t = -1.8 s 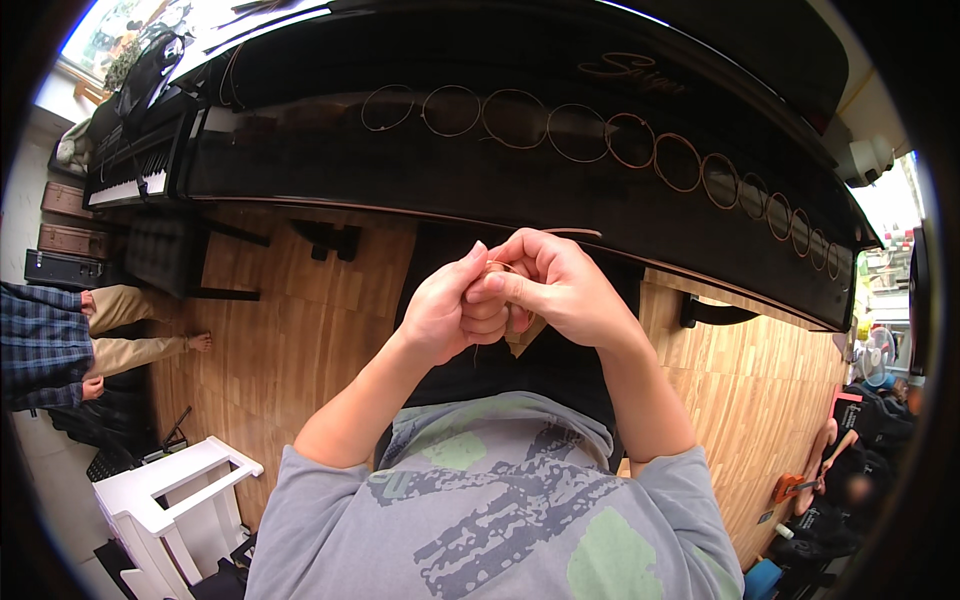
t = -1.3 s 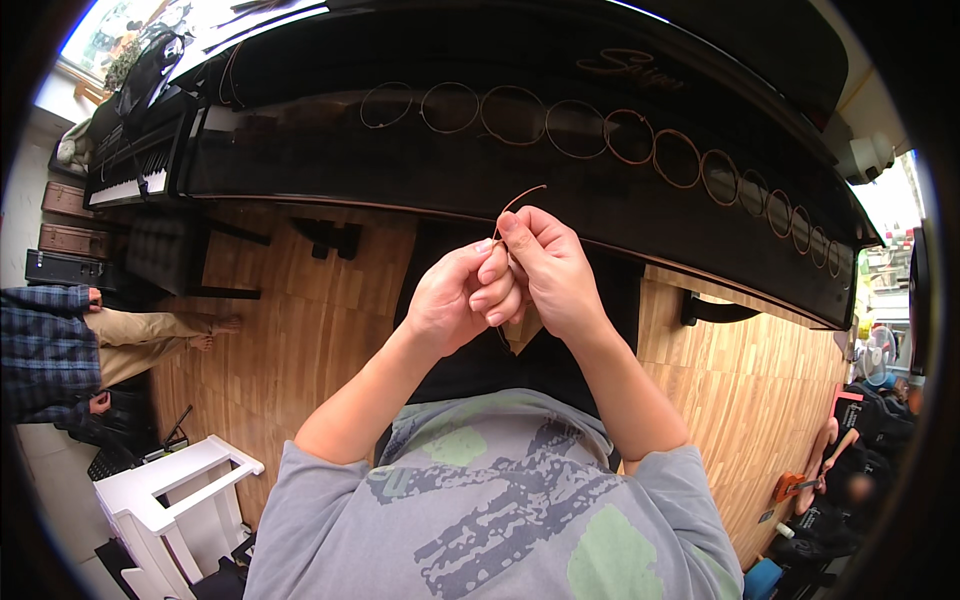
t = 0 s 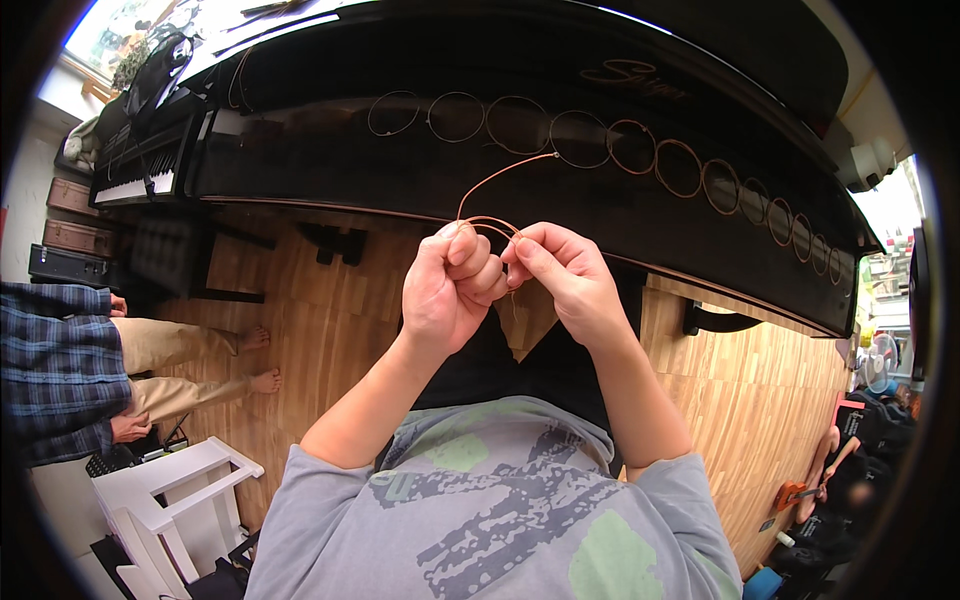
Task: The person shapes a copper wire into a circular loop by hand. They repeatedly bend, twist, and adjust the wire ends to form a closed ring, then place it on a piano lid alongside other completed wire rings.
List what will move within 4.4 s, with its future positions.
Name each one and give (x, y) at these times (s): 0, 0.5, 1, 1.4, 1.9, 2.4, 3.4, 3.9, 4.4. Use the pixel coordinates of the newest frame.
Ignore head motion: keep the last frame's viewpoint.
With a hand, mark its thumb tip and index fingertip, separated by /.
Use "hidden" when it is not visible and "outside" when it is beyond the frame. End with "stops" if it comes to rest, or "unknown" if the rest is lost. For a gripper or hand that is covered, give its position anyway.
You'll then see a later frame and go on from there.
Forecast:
copper wire: (492, 222) (490, 228) (504, 227) (520, 215) (505, 235) (514, 280) (515, 278) (526, 241) (514, 296)
left hand: (453, 224)/(451, 262) (473, 231)/(483, 266) (472, 219)/(497, 225) (477, 227)/(504, 218) (475, 219)/(485, 221) (502, 242)/(513, 221) (507, 237)/(513, 210) (489, 220)/(490, 208) (495, 233)/(493, 206)
right hand: (524, 240)/(505, 250) (516, 219)/(508, 229) (519, 214)/(516, 243) (540, 203)/(543, 239) (534, 208)/(538, 240) (531, 205)/(528, 234) (529, 215)/(523, 209) (543, 238)/(556, 185) (532, 221)/(522, 236)

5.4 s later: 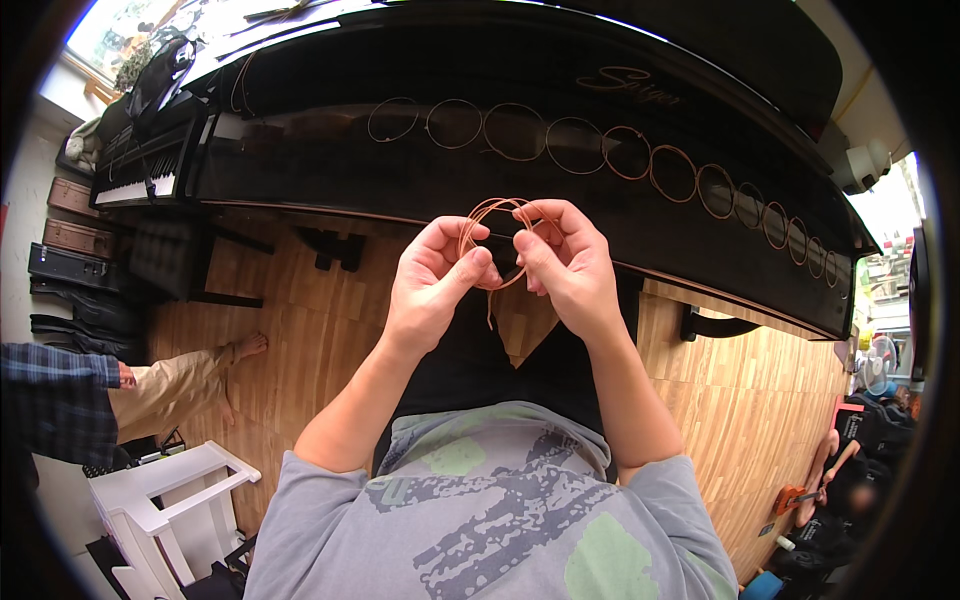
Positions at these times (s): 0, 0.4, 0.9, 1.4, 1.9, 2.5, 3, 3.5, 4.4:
copper wire: (495, 202) (503, 229) (471, 302) (455, 321) (490, 323) (465, 358) (484, 366) (518, 393) (584, 359)
left hand: (480, 248)/(481, 228) (454, 251)/(453, 262) (401, 246)/(423, 270) (387, 241)/(393, 269) (411, 261)/(420, 251) (443, 273)/(446, 257) (458, 265)/(464, 260) (470, 296)/(470, 285) (495, 279)/(491, 311)
right hand: (520, 235)/(519, 215) (531, 258)/(534, 202) (493, 330)/(484, 320) (515, 366)/(511, 345) (520, 356)/(514, 337) (479, 279)/(482, 274) (495, 273)/(502, 236) (517, 299)/(482, 265) (612, 249)/(593, 256)

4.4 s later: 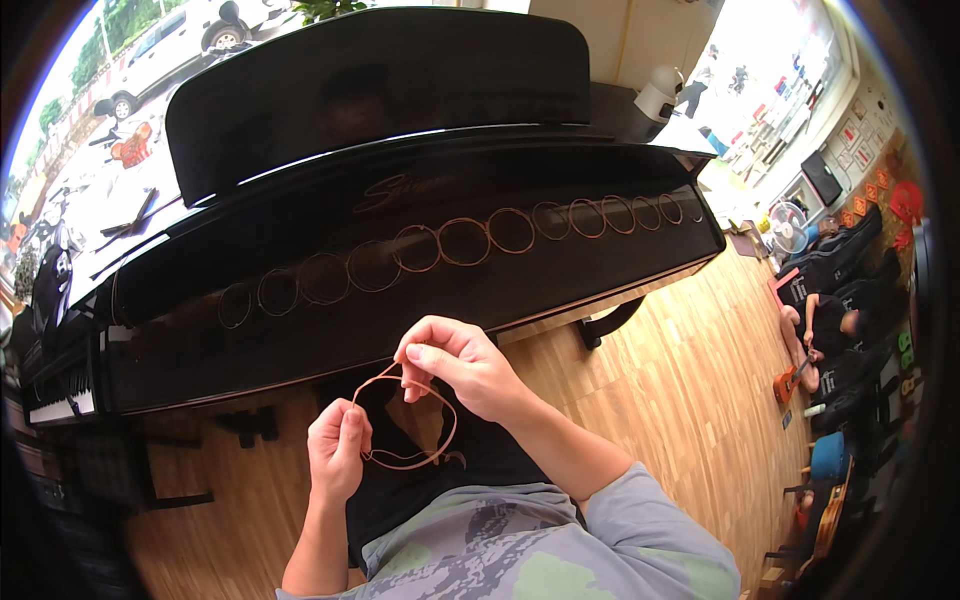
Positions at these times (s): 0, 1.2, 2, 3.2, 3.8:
copper wire: (447, 435) (371, 371) (352, 371) (364, 353) (361, 372)
left hand: (352, 408)/(366, 432) (341, 453)/(342, 433) (296, 358)/(321, 374) (392, 401)/(348, 348) (375, 408)/(351, 367)
right hand: (413, 347)/(402, 360) (472, 272)/(451, 283) (382, 367)/(383, 363) (381, 366)/(388, 351) (387, 376)/(364, 373)

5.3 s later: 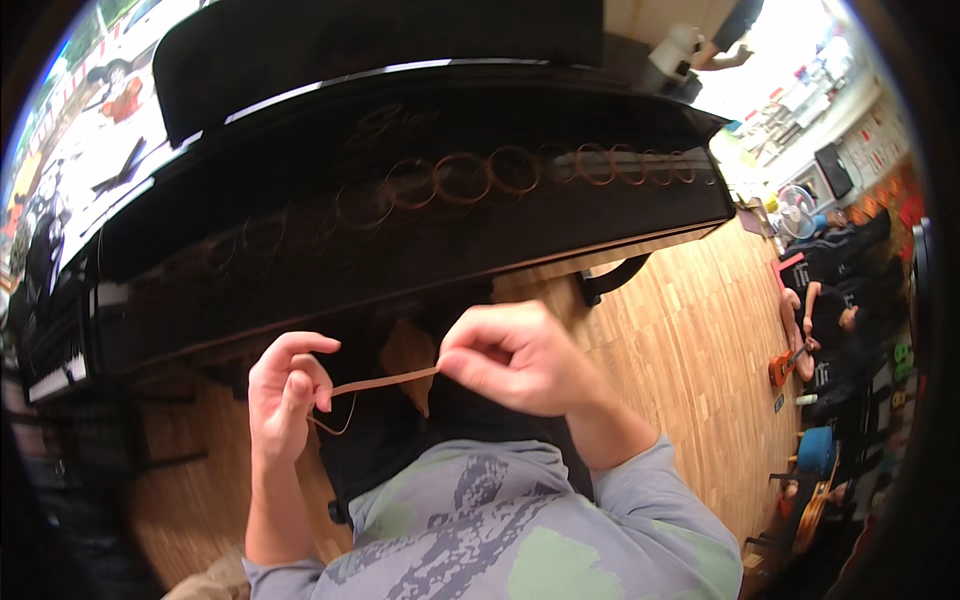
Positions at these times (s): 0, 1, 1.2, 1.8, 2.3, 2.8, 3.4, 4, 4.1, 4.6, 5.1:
copper wire: (382, 381) (402, 381) (436, 408) (513, 302) (454, 352) (402, 330) (428, 298) (426, 276) (409, 297) (386, 316) (359, 275)
left hand: (307, 374)/(329, 344) (301, 400)/(294, 422) (366, 404)/(362, 359) (450, 364)/(465, 364) (428, 369)/(459, 381) (448, 392)/(443, 293) (451, 317)/(496, 312) (402, 296)/(417, 260) (394, 302)/(411, 285) (371, 300)/(371, 284) (300, 243)/(322, 198)
right hand: (446, 366)/(448, 365) (544, 296)/(612, 295) (548, 339)/(610, 318) (455, 363)/(413, 330) (429, 358)/(390, 329) (421, 356)/(390, 351) (453, 364)/(414, 348) (423, 347)/(384, 325) (415, 355)/(392, 361) (409, 347)/(383, 345) (369, 308)/(345, 318)

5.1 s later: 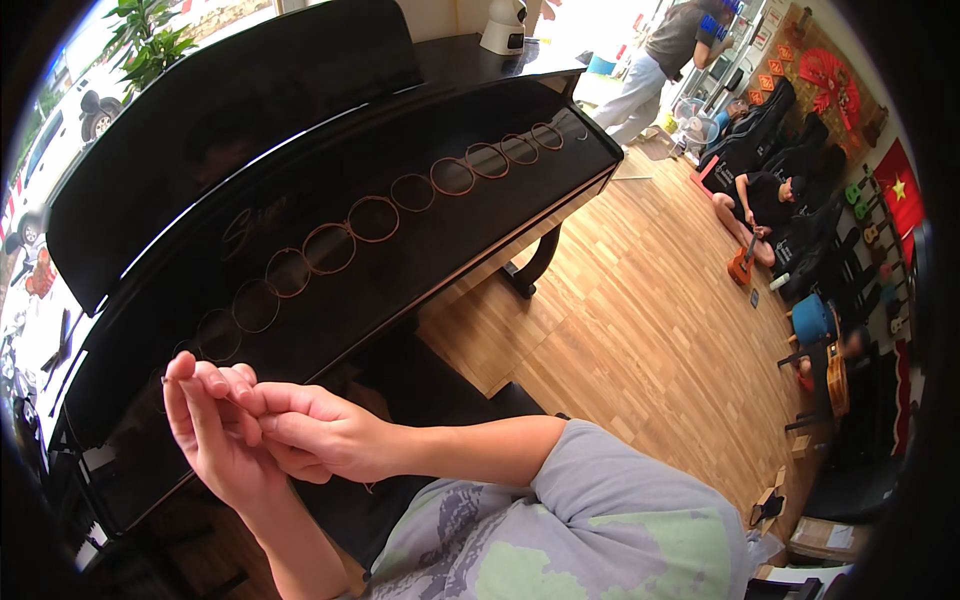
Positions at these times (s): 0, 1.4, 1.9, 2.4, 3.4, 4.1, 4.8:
copper wire: (240, 396) (208, 351) (235, 364) (188, 381) (446, 346) (386, 334) (306, 441)
left hand: (186, 390)/(185, 348) (86, 177)/(105, 145) unknown
right hand: (263, 418)/(247, 433) (286, 394)/(290, 413) (334, 421)/(343, 436) (385, 400)/(387, 415) (351, 472)/(357, 461) (342, 468)/(341, 464) (364, 405)/(356, 402)

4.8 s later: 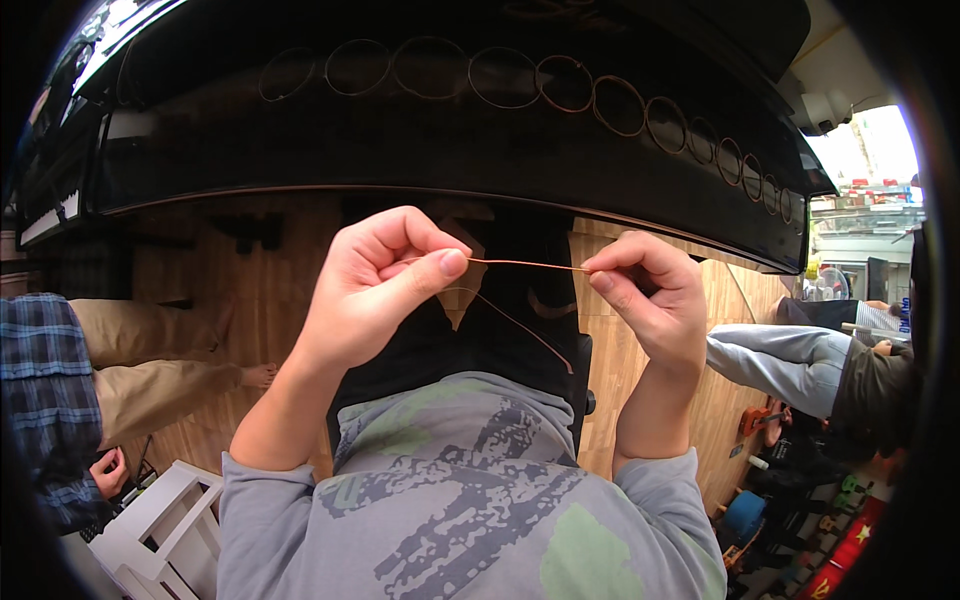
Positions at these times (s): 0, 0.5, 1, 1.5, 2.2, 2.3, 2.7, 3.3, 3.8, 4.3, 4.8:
copper wire: (502, 261) (449, 255) (530, 285) (507, 284) (524, 295) (550, 301) (526, 269) (534, 289) (559, 302) (562, 310) (568, 302)
left hand: (457, 252)/(453, 260) (328, 244)/(327, 252) (522, 332)/(533, 278) (455, 279)/(469, 270) (538, 350)/(554, 280) (544, 318)/(556, 278) (481, 236)/(493, 221) (522, 284)/(541, 233) (531, 308)/(539, 307) (534, 315)/(543, 314) (543, 319)/(548, 326)
right hand: (593, 277)/(591, 268) (629, 270)/(629, 264) (545, 290)/(550, 276) (573, 278)/(581, 268) (547, 297)/(545, 281) (543, 306)/(540, 288) (591, 295)/(601, 262) (579, 292)/(587, 286) (574, 298)/(579, 293) (570, 309)/(581, 300) (582, 296)/(590, 291)

